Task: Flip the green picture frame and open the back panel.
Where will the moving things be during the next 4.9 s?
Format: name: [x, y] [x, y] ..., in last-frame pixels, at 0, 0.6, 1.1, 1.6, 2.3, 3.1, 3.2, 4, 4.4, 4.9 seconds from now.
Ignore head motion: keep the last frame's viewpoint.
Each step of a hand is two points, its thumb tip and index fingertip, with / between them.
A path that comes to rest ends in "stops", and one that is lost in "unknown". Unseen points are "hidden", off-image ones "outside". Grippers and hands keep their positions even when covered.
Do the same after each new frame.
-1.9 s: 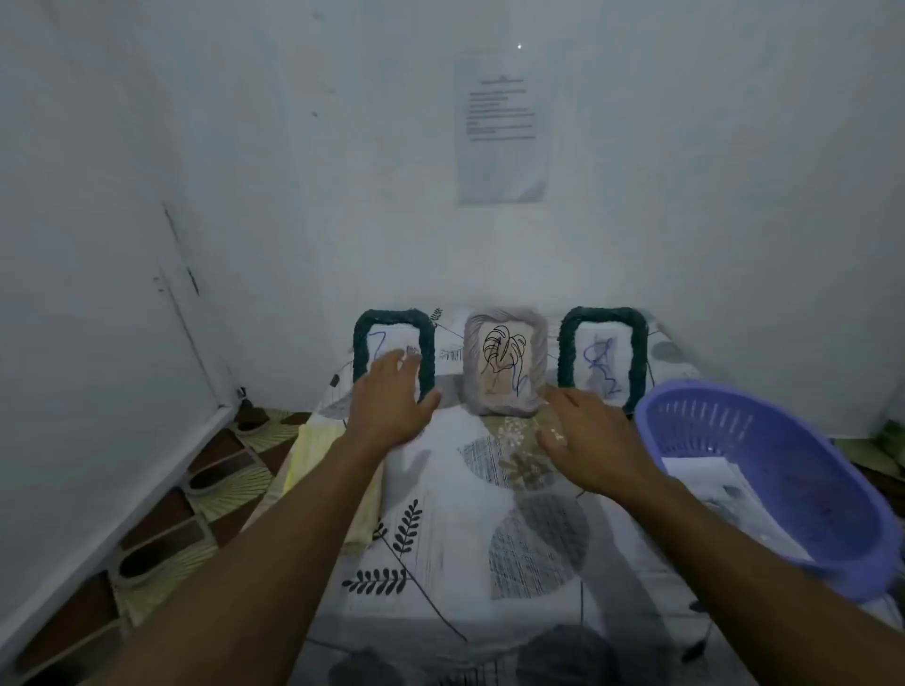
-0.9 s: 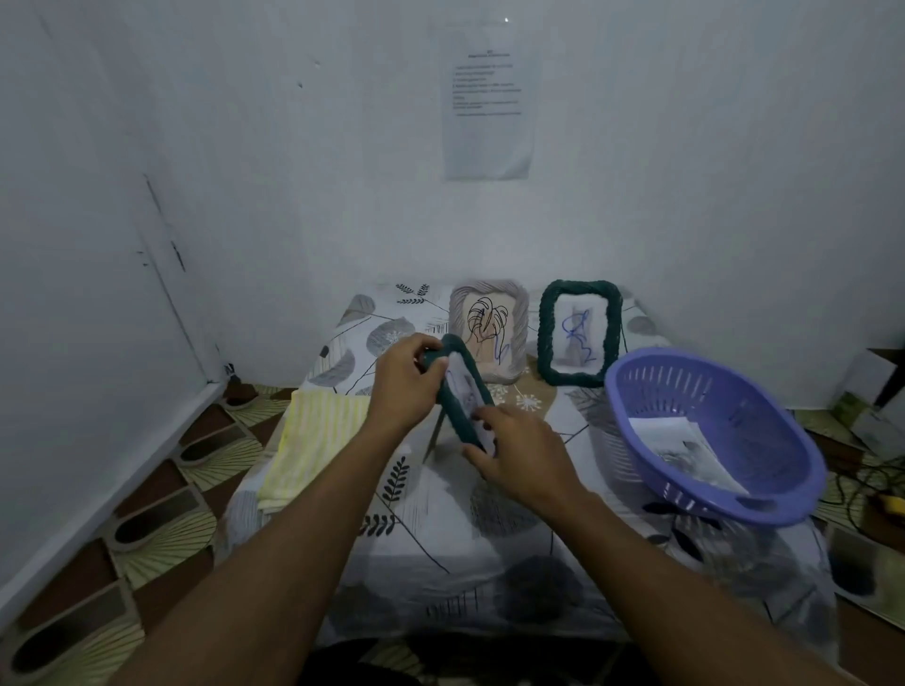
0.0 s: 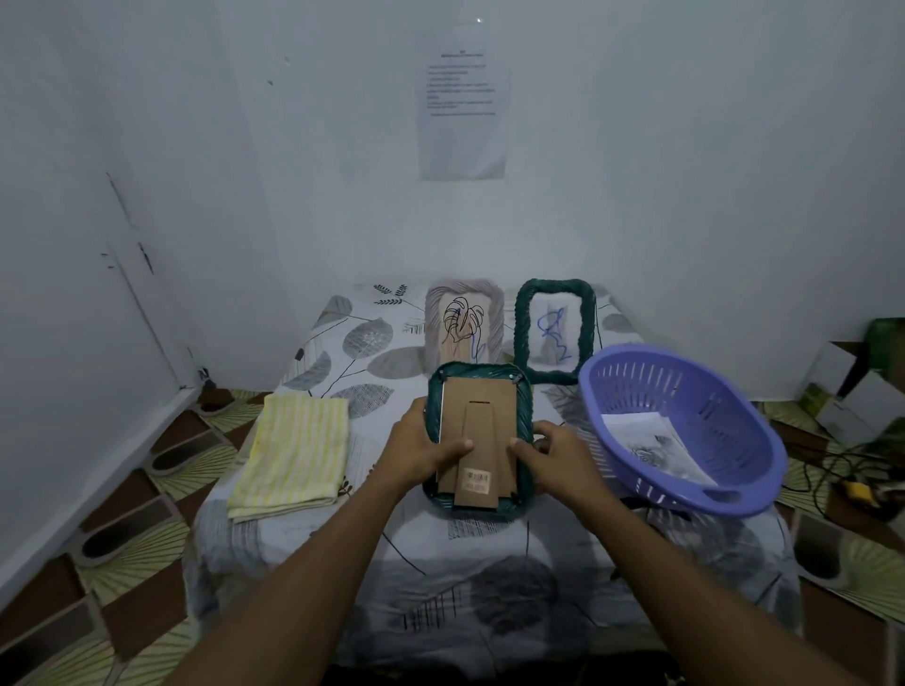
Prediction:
green woven picture frame: [479, 440] [480, 462] [487, 466] [484, 465] [484, 475] [484, 455] [486, 447] stops
brown cardboard back panel: [478, 438] [480, 465] [487, 469] [484, 467] [485, 487] [484, 456] [486, 448] [491, 445] [481, 442] [484, 433]
left hand: [476, 438]/[446, 405] [452, 401]/[460, 399] [444, 410]/[451, 410] [451, 398]/[447, 401] [513, 404]/[506, 405] [454, 419]/[444, 390] [450, 447]/[439, 409] [454, 481]/[437, 420] [436, 478]/[433, 423] [511, 502]/[504, 462]
right hand: [510, 437]/[514, 442] [517, 411]/[514, 396] [526, 421]/[520, 406] [524, 417]/[520, 401] [520, 421]/[512, 412] [528, 410]/[524, 403] [532, 404]/[528, 397] [535, 404]/[532, 397] [530, 420]/[533, 397] [527, 422]/[529, 396]

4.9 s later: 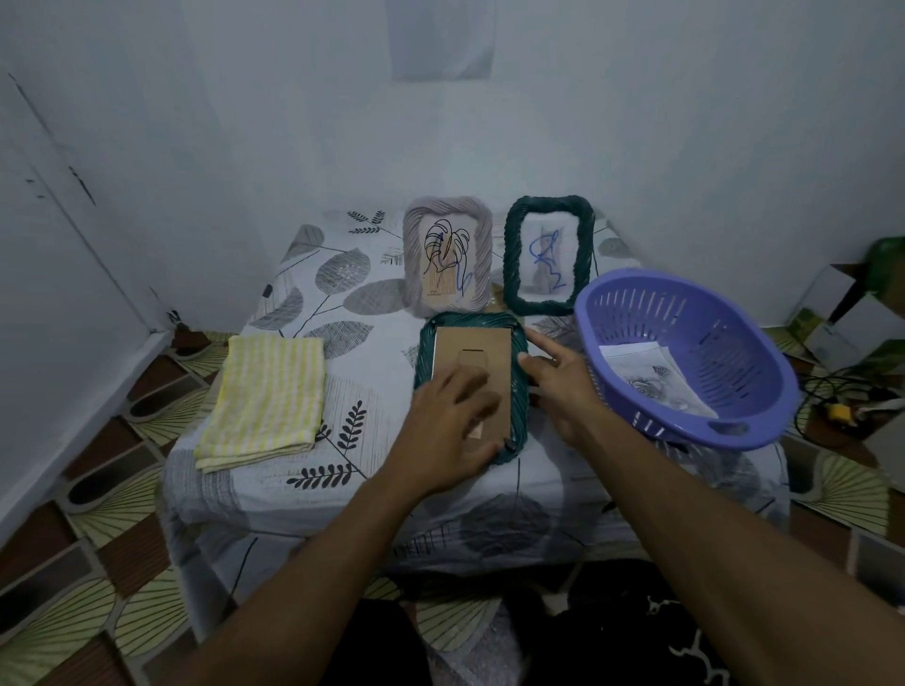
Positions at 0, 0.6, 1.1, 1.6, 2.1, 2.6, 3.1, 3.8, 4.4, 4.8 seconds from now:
brown cardboard back panel: [471, 371] [472, 371] [471, 373] [474, 394] [477, 392] [442, 351] [425, 347] [476, 392] [426, 375] [384, 381]
left hand: [500, 441]/[493, 400] [507, 439]/[499, 403] [516, 433]/[501, 404] [501, 410]/[475, 382] [497, 397]/[465, 374] [432, 347]/[421, 341] [406, 337]/[395, 327] [454, 379]/[448, 365] [387, 369]/[391, 345] [343, 372]/[354, 355]
right hand: [518, 356]/[519, 329] [518, 360]/[516, 335] [518, 362]/[516, 339] [513, 374]/[517, 359] [522, 380]/[514, 357] [478, 337]/[469, 337] [449, 343]/[444, 340] [508, 388]/[513, 402] [503, 384]/[495, 374] [490, 403]/[482, 390]

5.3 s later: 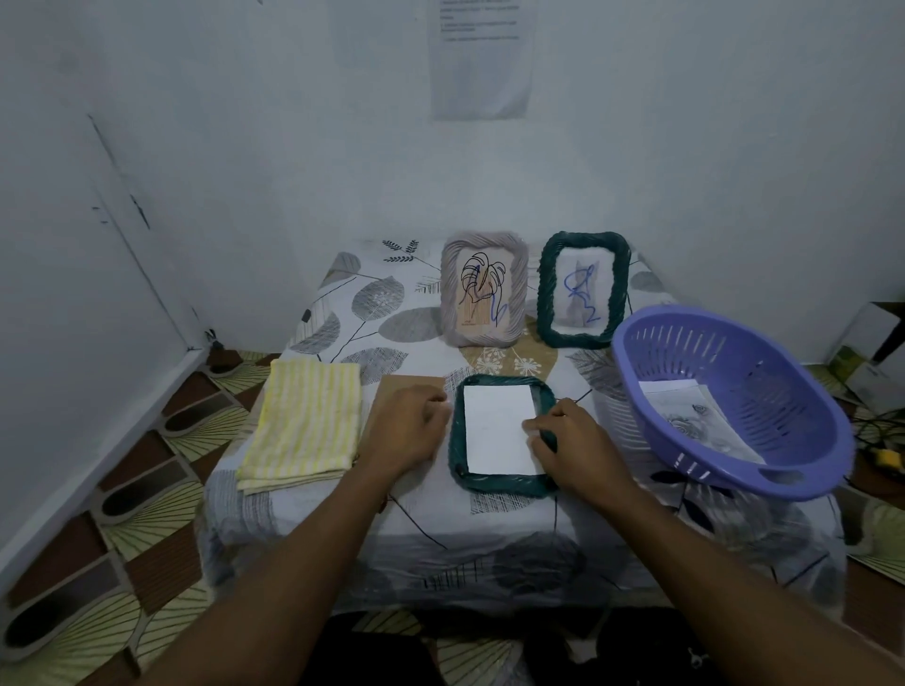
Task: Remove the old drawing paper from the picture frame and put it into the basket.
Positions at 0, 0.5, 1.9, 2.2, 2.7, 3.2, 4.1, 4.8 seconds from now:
old drawing paper: [501, 429] [515, 432] [631, 454] [623, 446] [640, 455] [629, 450] stops
new drawing paper with gray sketch: [694, 421] [694, 421] hidden hidden hidden [670, 411] [659, 399] [598, 351]
left hand: [447, 400]/[443, 413] [506, 436]/[478, 399] [605, 449]/[594, 429] [608, 455]/[586, 420] [615, 464]/[598, 411] [561, 420]/[549, 409] [603, 400]/[626, 369] [550, 340]/[558, 338]
right hand: [532, 436]/[525, 422] [575, 415]/[565, 402] [626, 394]/[629, 361] [636, 394]/[629, 365] [627, 394]/[629, 355] [677, 427]/[697, 405] [668, 421]/[689, 420] [619, 339]/[618, 332]

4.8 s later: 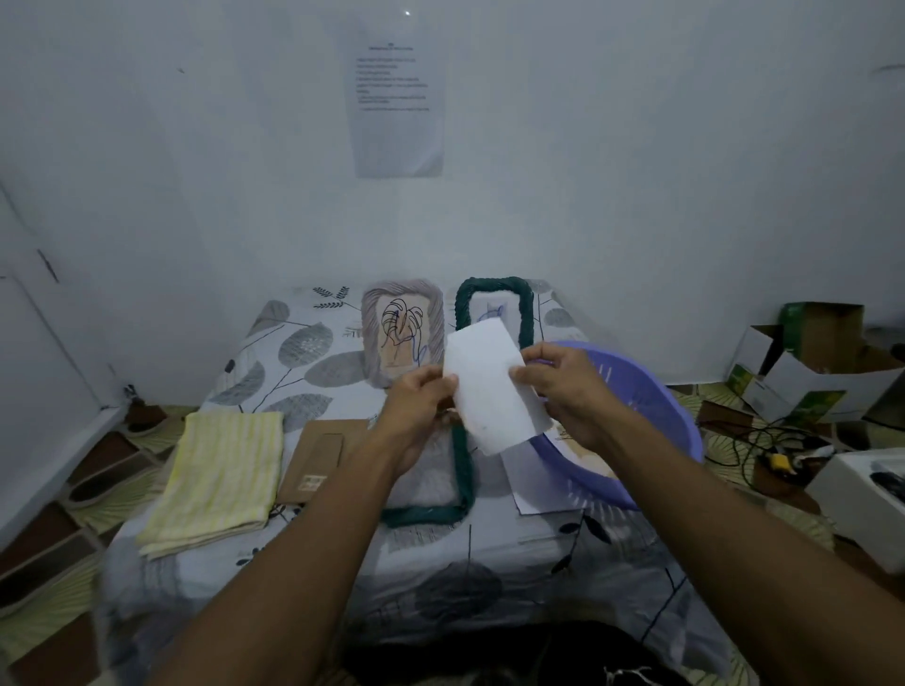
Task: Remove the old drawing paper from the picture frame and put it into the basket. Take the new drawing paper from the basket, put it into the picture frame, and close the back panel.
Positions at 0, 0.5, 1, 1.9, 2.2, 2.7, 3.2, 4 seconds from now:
brown cardboard back panel: [322, 458] [322, 458] [322, 458] [322, 458] [322, 458] [333, 459] [329, 460] [425, 400]
new drawing paper with gray sketch: [493, 386] [412, 465] stops
left hand: [453, 378]/[462, 376] [398, 447]/[392, 428] [403, 466]/[394, 444] [398, 462]/[396, 440] [397, 458]/[395, 440] [364, 461]/[314, 435] [344, 462]/[308, 445] [423, 387]/[406, 377]
right hand: [511, 374]/[511, 367] [436, 455]/[446, 429] [441, 454]/[438, 440] [439, 460]/[444, 441] [439, 459]/[444, 441] [450, 446]/[449, 430] [457, 452]/[455, 437] [439, 410]/[436, 394]

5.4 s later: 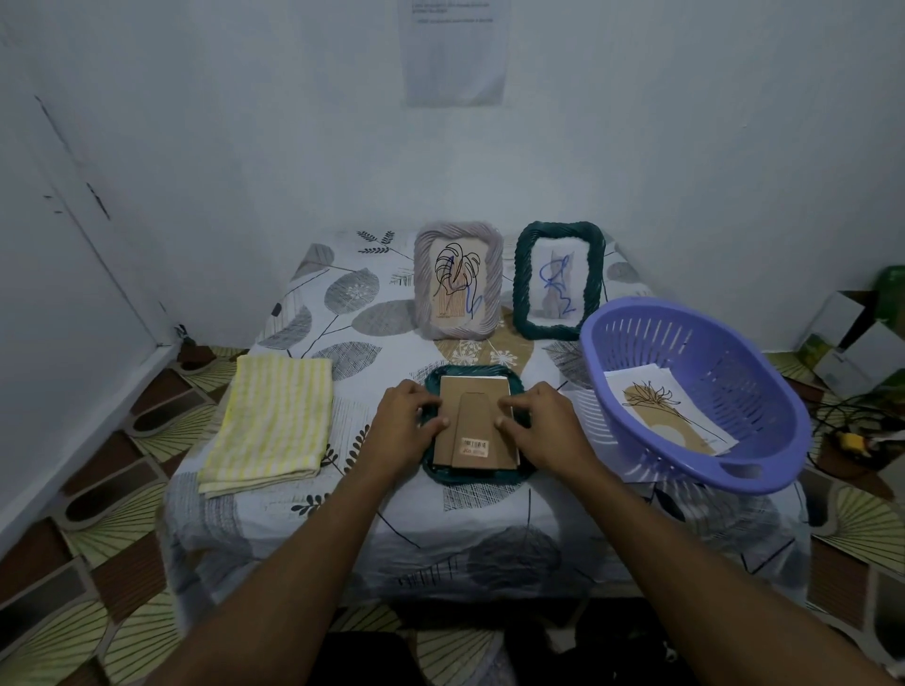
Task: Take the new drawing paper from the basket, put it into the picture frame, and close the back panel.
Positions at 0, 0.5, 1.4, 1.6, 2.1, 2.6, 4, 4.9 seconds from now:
left hand: [446, 413]/[440, 393] [451, 435]/[443, 395] [460, 399]/[447, 367] [460, 400]/[447, 369] [459, 399]/[446, 372] [440, 449]/[444, 428] [434, 461]/[444, 452] [434, 460]/[452, 441]
right hand: [499, 415]/[501, 409] [506, 437]/[505, 410] [502, 391]/[502, 366] [502, 390]/[502, 369] [499, 390]/[501, 369] [503, 409]/[497, 385] [533, 459]/[518, 434] [554, 447]/[518, 440]

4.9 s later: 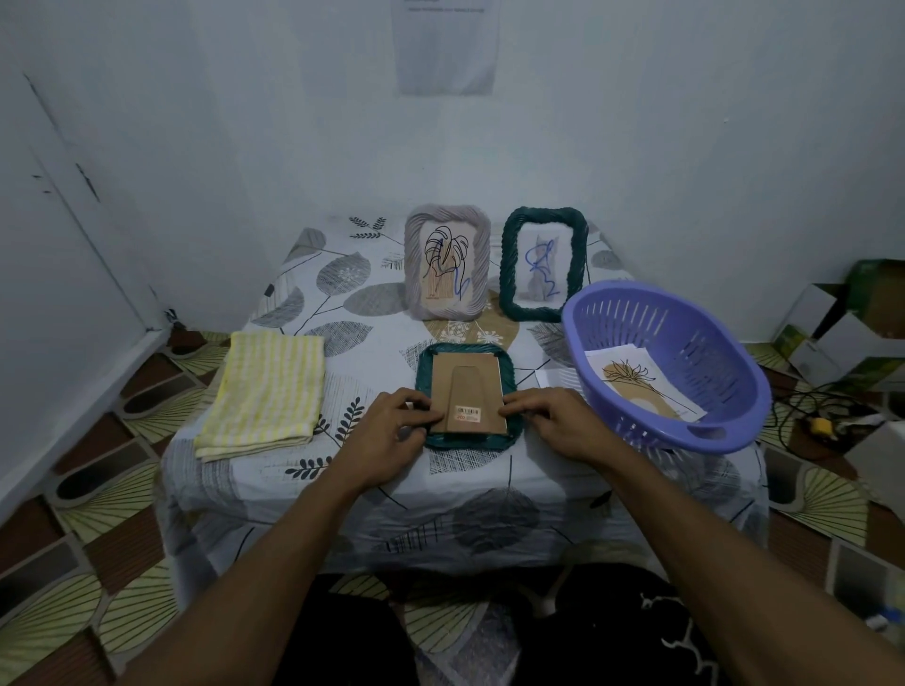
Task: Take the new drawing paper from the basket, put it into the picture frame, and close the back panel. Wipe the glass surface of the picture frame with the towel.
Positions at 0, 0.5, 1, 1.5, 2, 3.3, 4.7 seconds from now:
green woven picture frame: [467, 395] [467, 395] [467, 395] [467, 393] [470, 392] [454, 354] [450, 389]
new drawing paper with gray sketch: hidden hidden hidden hidden hidden [456, 352] [449, 386]
left hand: [421, 428]/[439, 412] [422, 428]/[439, 416] [421, 428]/[439, 416] [436, 415]/[437, 392] [463, 367]/[457, 362] [411, 346]/[436, 344] [352, 322]/[352, 334]
right hand: [535, 417]/[502, 411] [522, 429]/[512, 428] [522, 437]/[504, 427] [530, 400]/[511, 382] [522, 403]/[513, 377] [496, 349]/[503, 320] [479, 379]/[478, 363]

